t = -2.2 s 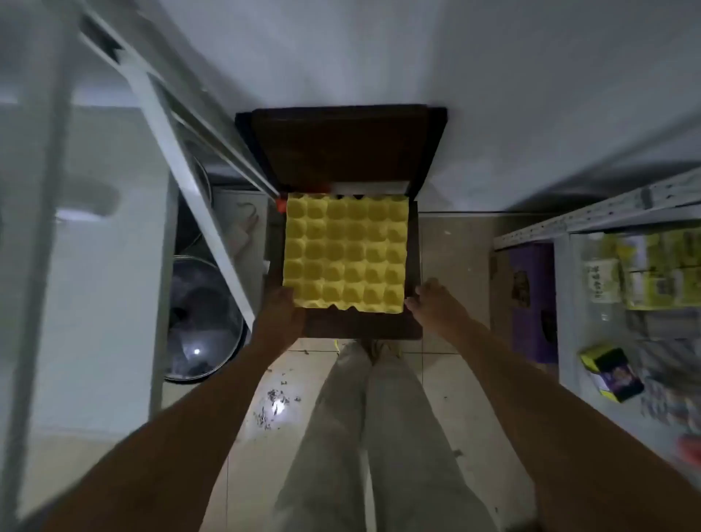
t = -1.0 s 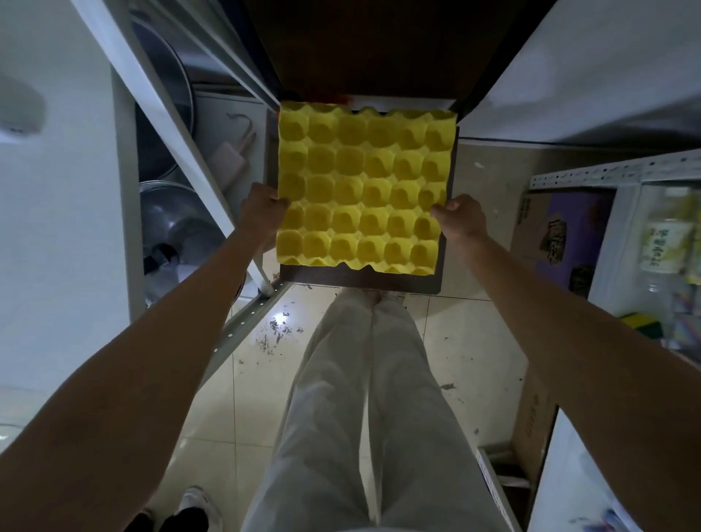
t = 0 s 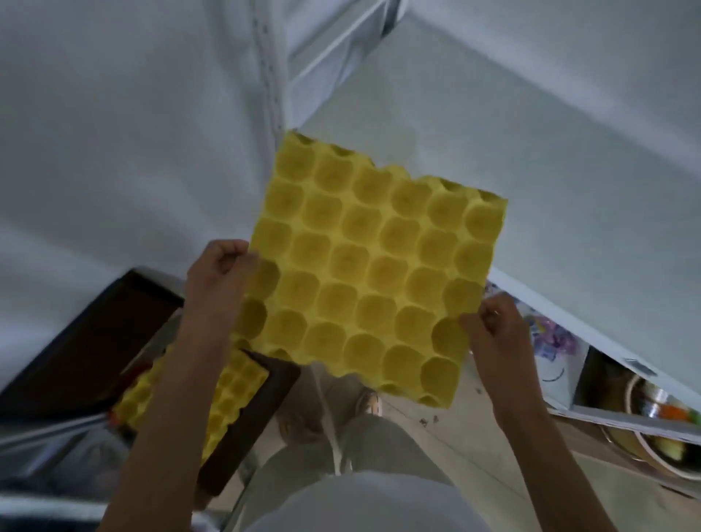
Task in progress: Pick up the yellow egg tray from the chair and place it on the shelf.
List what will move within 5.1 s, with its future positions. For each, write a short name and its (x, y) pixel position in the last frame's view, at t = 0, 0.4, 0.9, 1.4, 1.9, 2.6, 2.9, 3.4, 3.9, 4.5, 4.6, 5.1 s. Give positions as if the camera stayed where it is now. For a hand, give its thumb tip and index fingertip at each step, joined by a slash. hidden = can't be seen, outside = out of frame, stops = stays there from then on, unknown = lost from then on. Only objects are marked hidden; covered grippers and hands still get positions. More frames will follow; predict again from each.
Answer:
yellow egg tray: (368, 268) (448, 233) (439, 132) (408, 103) (403, 105) (407, 103) (399, 101) stops
yellow egg tray: (203, 395) (203, 395) (203, 395) (203, 395) (203, 395) (203, 395) (203, 395) (203, 395) (203, 395) (203, 395) (203, 395) (142, 390)
left hand: (252, 253)/(252, 250) (344, 194)/(347, 190) (368, 71)/(376, 69) (355, 67)/(346, 50) (355, 78)/(353, 64) (365, 121)/(349, 78) (339, 203)/(308, 169) (260, 480)/(211, 473) outside (188, 473)/(193, 471) (180, 460)/(186, 461) (169, 440)/(165, 448)
right hand: (463, 318)/(478, 326) (544, 266)/(556, 273) (508, 172)/(509, 177) (464, 129)/(464, 133) (459, 127)/(456, 136) (453, 112)/(472, 97) (408, 160)/(412, 127) (301, 383)/(288, 353) (285, 465)/(278, 434) (251, 373)/(257, 369) (246, 362)/(252, 360) (238, 356)/(242, 347)

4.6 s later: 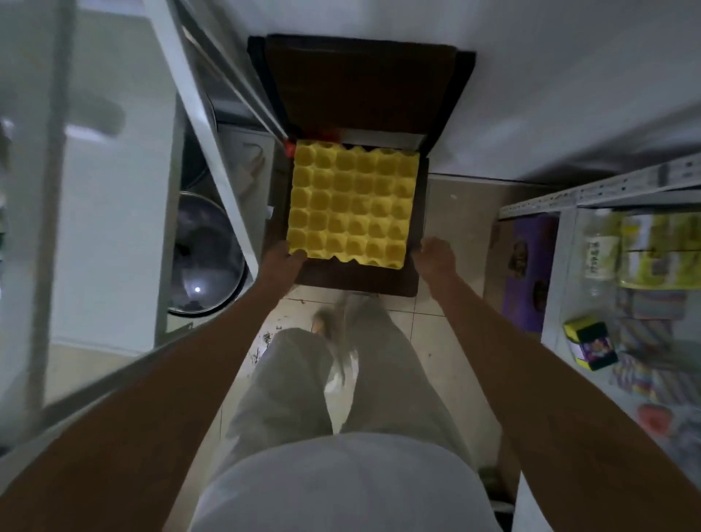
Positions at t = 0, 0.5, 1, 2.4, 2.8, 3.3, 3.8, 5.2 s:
yellow egg tray: (353, 204) (354, 210) (355, 208) (353, 209) (369, 217) (480, 319) outside outside
left hand: (306, 254)/(306, 259) (302, 218)/(293, 217) (293, 218)/(292, 211) (295, 224)/(295, 215) (303, 233)/(309, 223) (404, 293)/(401, 283) outside outside
right hand: (417, 253)/(418, 256) (403, 229)/(411, 225) (411, 225)/(412, 224) (415, 226)/(412, 226) (430, 245)/(436, 240) (542, 402)/(558, 404) outside outside

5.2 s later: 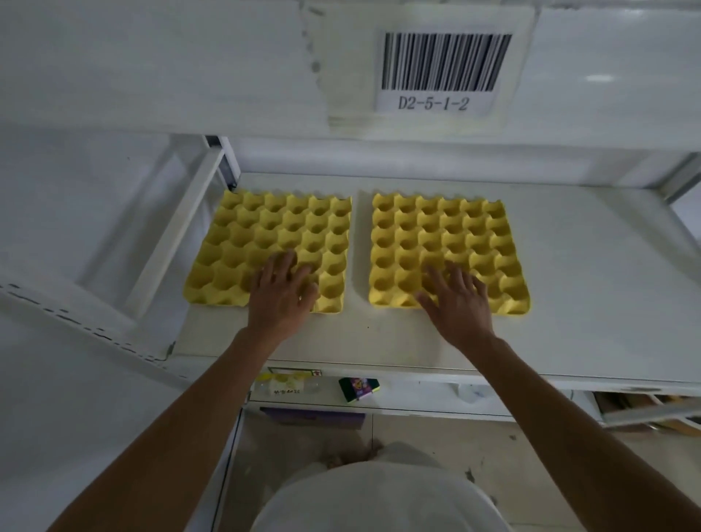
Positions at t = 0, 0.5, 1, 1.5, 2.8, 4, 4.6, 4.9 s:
yellow egg tray: (446, 251) (416, 210) stops
left hand: (310, 286)/(303, 275) (309, 286)/(299, 277) (311, 284)/(303, 260) (334, 384)/(294, 359) outside outside outside outside
right hand: (420, 292)/(432, 269) (389, 243)/(399, 219) (391, 244)/(402, 219) (376, 330)/(356, 293) outside outside outside outside

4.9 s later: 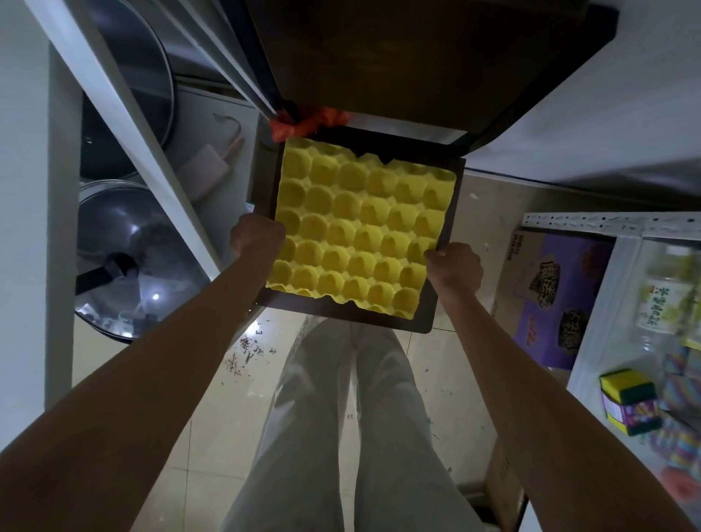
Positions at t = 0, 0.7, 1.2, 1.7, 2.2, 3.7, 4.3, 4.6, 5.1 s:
yellow egg tray: (359, 228) (361, 228) (365, 228) (466, 355) outside outside outside outside outside
left hand: (265, 224)/(264, 229) (274, 235)/(269, 234) (270, 227)/(260, 219) (421, 296)/(396, 273) outside outside outside outside outside
right hand: (432, 254)/(432, 265) (442, 245)/(445, 246) (451, 246)/(456, 242) (565, 484)/(575, 453) outside outside outside outside outside

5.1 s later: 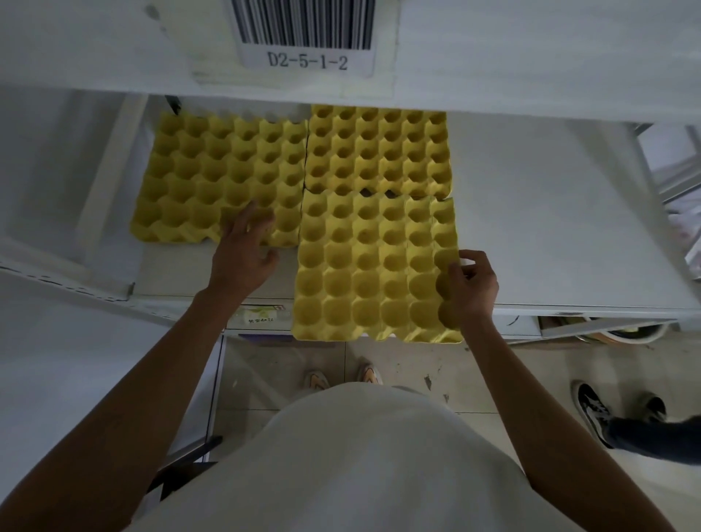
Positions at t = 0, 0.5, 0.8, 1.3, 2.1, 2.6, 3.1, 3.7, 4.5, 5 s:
yellow egg tray: (378, 267) (377, 263) (363, 267) stops
left hand: (274, 255)/(271, 223) (281, 249)/(270, 219) (302, 318)/(269, 299) outside outside outside outside outside outside outside
right hand: (457, 262)/(457, 256) (453, 261)/(471, 246) (433, 275)/(438, 236) (466, 469)/(428, 450) outside outside (224, 506)/(228, 506) (224, 488)/(226, 484) (227, 494)/(224, 500) (224, 492)/(222, 485)

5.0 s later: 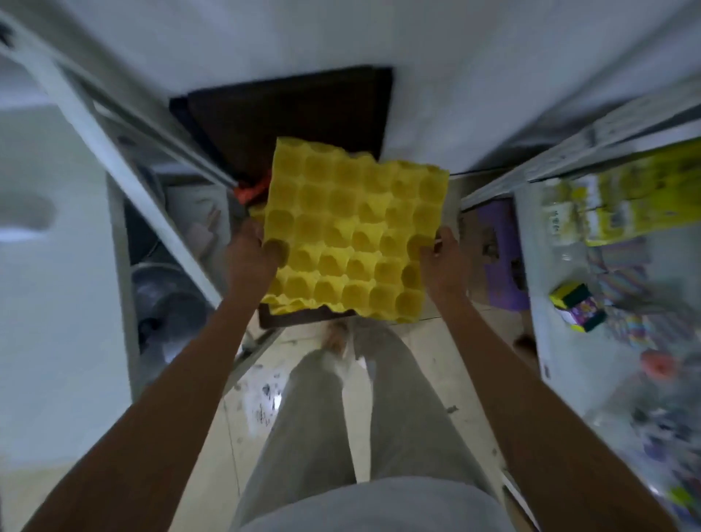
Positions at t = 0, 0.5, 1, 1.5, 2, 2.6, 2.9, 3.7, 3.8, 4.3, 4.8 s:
yellow egg tray: (353, 230) (600, 516) outside outside outside outside outside outside outside hidden hidden
left hand: (277, 247)/(265, 238) (506, 416)/(513, 399) outside outside outside outside outside outside outside outside (280, 529)/(260, 473)
right hand: (426, 248)/(430, 244) outside outside outside outside outside outside outside outside outside (445, 510)/(435, 472)

